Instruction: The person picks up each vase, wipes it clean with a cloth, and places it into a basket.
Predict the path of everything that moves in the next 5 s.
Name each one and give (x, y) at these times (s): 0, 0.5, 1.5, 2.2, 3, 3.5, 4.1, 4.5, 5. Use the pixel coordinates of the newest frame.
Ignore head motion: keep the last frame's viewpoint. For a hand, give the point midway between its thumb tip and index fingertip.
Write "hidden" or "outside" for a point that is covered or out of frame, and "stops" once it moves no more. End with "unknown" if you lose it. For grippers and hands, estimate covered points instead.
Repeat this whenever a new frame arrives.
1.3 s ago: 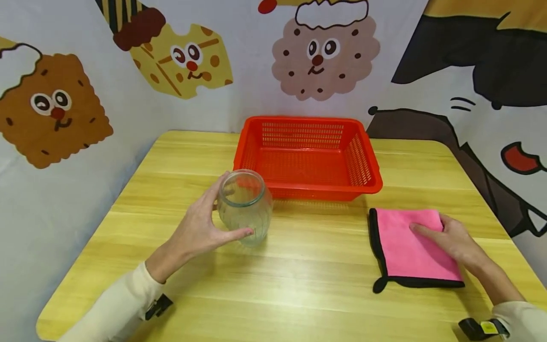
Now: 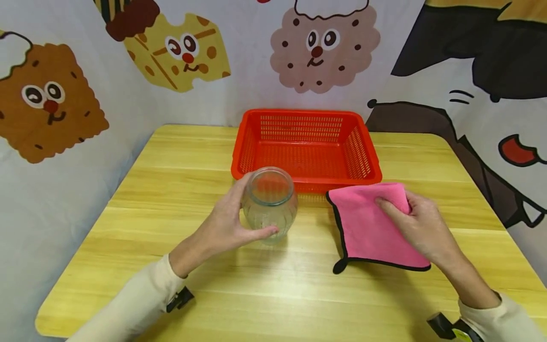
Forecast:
clear ribbed glass vase: (270, 204) (282, 207) (290, 207) stops
pink cloth with black trim: (376, 226) (344, 216) (328, 216) (325, 218) (323, 222) (324, 226) (322, 234) stops
left hand: (274, 201) (286, 204) (290, 203) (291, 203) (290, 203) (293, 204) stops
right hand: (382, 202) (340, 193) (323, 196) (326, 203) (327, 209) (329, 211) (324, 220) (319, 228) (321, 232)

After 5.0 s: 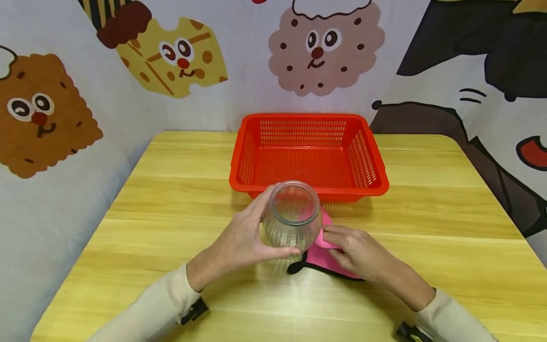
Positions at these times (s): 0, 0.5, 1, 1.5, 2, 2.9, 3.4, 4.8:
pink cloth with black trim: (325, 246) (329, 242) (340, 234) (335, 233) (332, 236) (331, 238) (330, 241) (329, 246)
left hand: (296, 218) (289, 215) (284, 214) (286, 216) stops
right hand: (325, 244) (325, 242) (351, 213) (338, 212) (331, 218) (331, 231) (332, 236) (324, 248)

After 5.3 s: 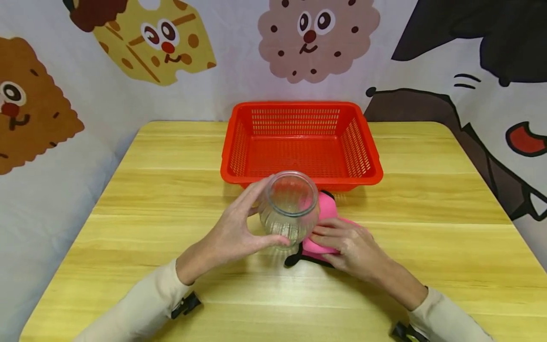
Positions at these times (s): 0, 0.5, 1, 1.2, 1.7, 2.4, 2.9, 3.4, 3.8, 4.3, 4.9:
pink cloth with black trim: (323, 233) (328, 230) (342, 230) (341, 227) (330, 225) (327, 226) (327, 234) (324, 241) (321, 248) stops
right hand: (314, 247) (317, 241) (352, 212) (348, 209) (326, 212) (326, 217) (328, 223) (327, 228) (323, 236) (324, 244) (321, 243)

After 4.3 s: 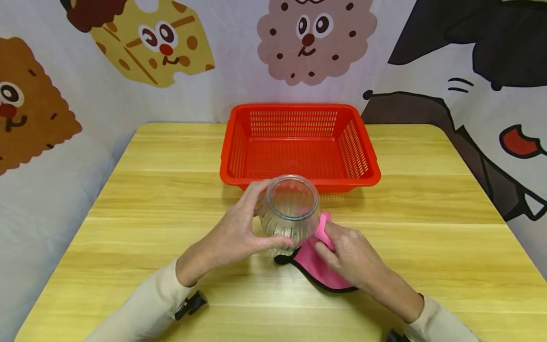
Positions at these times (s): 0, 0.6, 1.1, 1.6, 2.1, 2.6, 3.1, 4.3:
pink cloth with black trim: (321, 253) (321, 251) (324, 236) (330, 242) (344, 226) (334, 226) (331, 230) (328, 240)
right hand: (324, 245) (321, 245) (317, 239) (330, 225) (353, 213) (333, 212) (332, 214) (328, 230)

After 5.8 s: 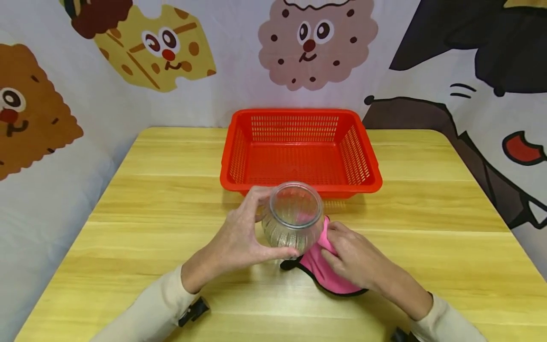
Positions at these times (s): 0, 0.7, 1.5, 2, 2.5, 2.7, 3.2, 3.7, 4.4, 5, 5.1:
pink cloth with black trim: (326, 256) (328, 251) (337, 234) (333, 233) (332, 233) (332, 234) (328, 241) (325, 255) stops
left hand: (291, 223) (290, 221) (285, 215) (286, 216) (286, 216) (286, 215) (284, 215) (284, 215) (285, 214) (281, 216) (280, 217)
right hand: (322, 247) (328, 226) (334, 218) (330, 224) (332, 226) (333, 227) (332, 233) (329, 242) (326, 246) (322, 251) (321, 251)

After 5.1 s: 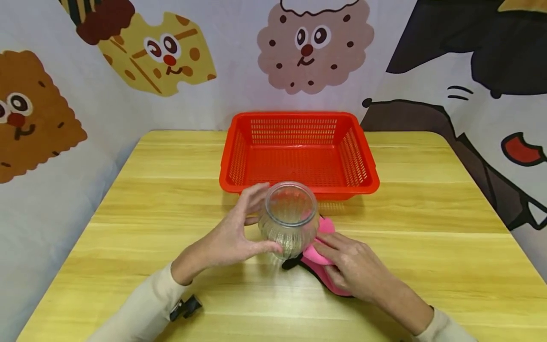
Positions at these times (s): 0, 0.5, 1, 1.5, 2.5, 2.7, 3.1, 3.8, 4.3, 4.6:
pink cloth with black trim: (323, 256) (332, 260) (336, 233) (335, 235) (329, 231) (327, 230) (327, 230) (323, 237) (320, 246) (322, 250)
right hand: (319, 252) (331, 241) (342, 215) (329, 217) (331, 203) (324, 211) (323, 214) (322, 206) (320, 211) (318, 213)

